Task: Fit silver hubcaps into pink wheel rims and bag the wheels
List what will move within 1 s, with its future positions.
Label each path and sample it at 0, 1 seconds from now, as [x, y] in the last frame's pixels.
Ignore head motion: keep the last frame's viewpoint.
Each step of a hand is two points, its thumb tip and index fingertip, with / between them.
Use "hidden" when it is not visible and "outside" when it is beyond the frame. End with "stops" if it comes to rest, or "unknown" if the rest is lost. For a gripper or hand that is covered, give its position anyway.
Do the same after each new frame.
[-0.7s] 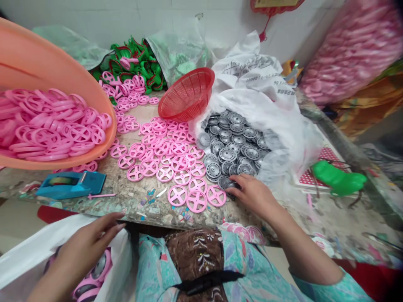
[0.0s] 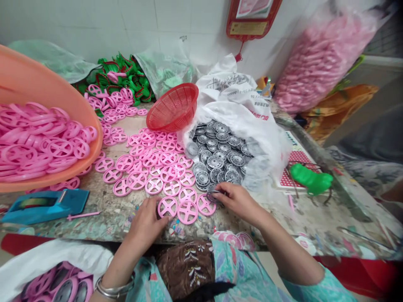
silver hubcap: [213, 195] [187, 217]
right hand: [214, 194]/[215, 196] [190, 217]/[195, 217]

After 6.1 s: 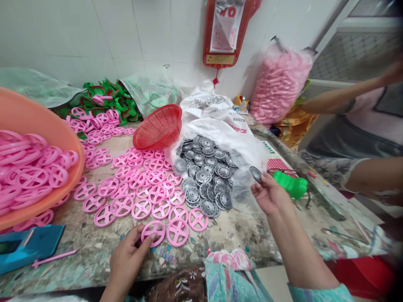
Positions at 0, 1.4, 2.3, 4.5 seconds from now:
pink wheel rim: hidden [153, 234] [176, 222] hidden
silver hubcap: [256, 174] [235, 179] [178, 221] hidden
right hand: [259, 177]/[267, 174] [237, 182]/[240, 174] [186, 219]/[179, 209] [199, 214]/[195, 213]

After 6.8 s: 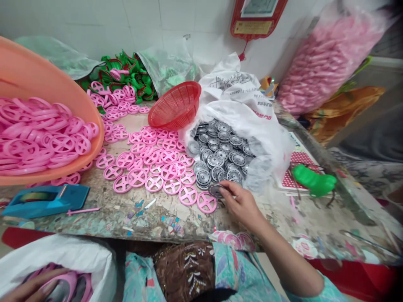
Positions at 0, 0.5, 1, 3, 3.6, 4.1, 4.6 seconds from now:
pink wheel rim: [188, 195] [185, 197] [183, 202] hidden hidden hidden hidden
silver hubcap: [216, 190] [187, 195] [184, 200] hidden hidden hidden hidden
pink wheel rim: [172, 185] [172, 185] [172, 185] [172, 211] [179, 201] [183, 201] [182, 208]
silver hubcap: hidden hidden hidden [202, 184] [201, 178] [184, 198] [182, 209]
right hand: [222, 189]/[217, 185] [190, 192]/[187, 185] [180, 210]/[180, 189] [175, 207]/[177, 207] [199, 184]/[200, 172] [190, 191]/[185, 188] [184, 206]/[181, 199]

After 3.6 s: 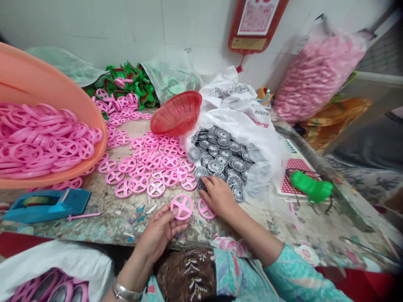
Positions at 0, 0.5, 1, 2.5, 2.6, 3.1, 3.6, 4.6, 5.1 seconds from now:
silver hubcap: [203, 183] [188, 202] [186, 213] hidden hidden hidden hidden hidden hidden
pink wheel rim: [207, 208] hidden hidden [195, 214] [187, 223] [186, 211] [189, 209] hidden hidden
silver hubcap: hidden hidden [205, 187] [205, 187] [205, 187] [206, 186] [190, 208] hidden hidden
pink wheel rim: [188, 182] [188, 182] [188, 182] [188, 182] [188, 182] [188, 182] [188, 182] [188, 182] [187, 206]
left hand: [180, 210]/[180, 205] [184, 208]/[184, 203] [184, 213]/[185, 206] [149, 233]/[148, 215] [178, 231]/[179, 212] [185, 214]/[184, 208] [187, 212]/[190, 205] unknown
right hand: [201, 189]/[202, 178] [193, 196]/[188, 193] [187, 211]/[183, 204] [201, 216]/[201, 220] [195, 222]/[195, 226] [205, 190]/[203, 189] [194, 202]/[189, 194] [190, 192]/[191, 192] [196, 194]/[195, 191]

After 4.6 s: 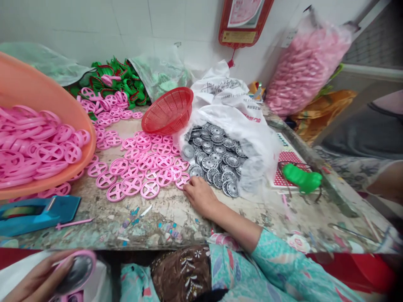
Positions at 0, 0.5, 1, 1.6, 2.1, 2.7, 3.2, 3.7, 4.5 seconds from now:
pink wheel rim: [183, 181] [182, 206] [182, 206] [179, 209] [180, 213] [159, 226] hidden hidden hidden
silver hubcap: [196, 171] [196, 171] [195, 179] [178, 208] [179, 216] [158, 230] hidden hidden hidden
pink wheel rim: [164, 177] [164, 177] [164, 177] [164, 177] [164, 177] [164, 177] [162, 184] [157, 224] [171, 207]
silver hubcap: hidden hidden hidden [200, 178] [200, 178] [200, 178] [200, 178] [200, 178] [173, 205]
right hand: [185, 191]/[185, 191] [190, 193]/[190, 190] [196, 182]/[194, 172] [180, 204]/[176, 199] [181, 209]/[178, 208] [169, 224]/[169, 218] [162, 193]/[160, 179] [158, 236]/[153, 219] [178, 200]/[175, 198]

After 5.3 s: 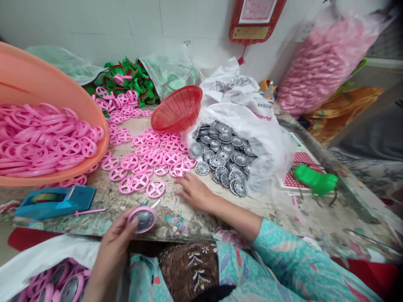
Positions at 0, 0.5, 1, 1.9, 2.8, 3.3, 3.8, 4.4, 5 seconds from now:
pink wheel rim: [181, 174] [178, 195] [172, 225] [178, 200] hidden hidden hidden hidden hidden
silver hubcap: [202, 169] [202, 169] [202, 169] [179, 197] hidden hidden hidden hidden hidden
pink wheel rim: [156, 189] [156, 189] [156, 189] [156, 189] [156, 189] [156, 189] [156, 189] [156, 188] [187, 196]
silver hubcap: hidden hidden hidden hidden hidden hidden [211, 186] [246, 171] [190, 195]
silver hubcap: hidden hidden hidden hidden hidden [219, 193] [222, 191] [227, 188] [227, 188]
right hand: [177, 192]/[175, 183] [182, 199]/[184, 200] [182, 219]/[180, 219] [185, 187]/[183, 185] [207, 183]/[210, 168] [192, 203]/[189, 186] [208, 194]/[205, 188] [249, 166]/[251, 168] [195, 194]/[195, 190]

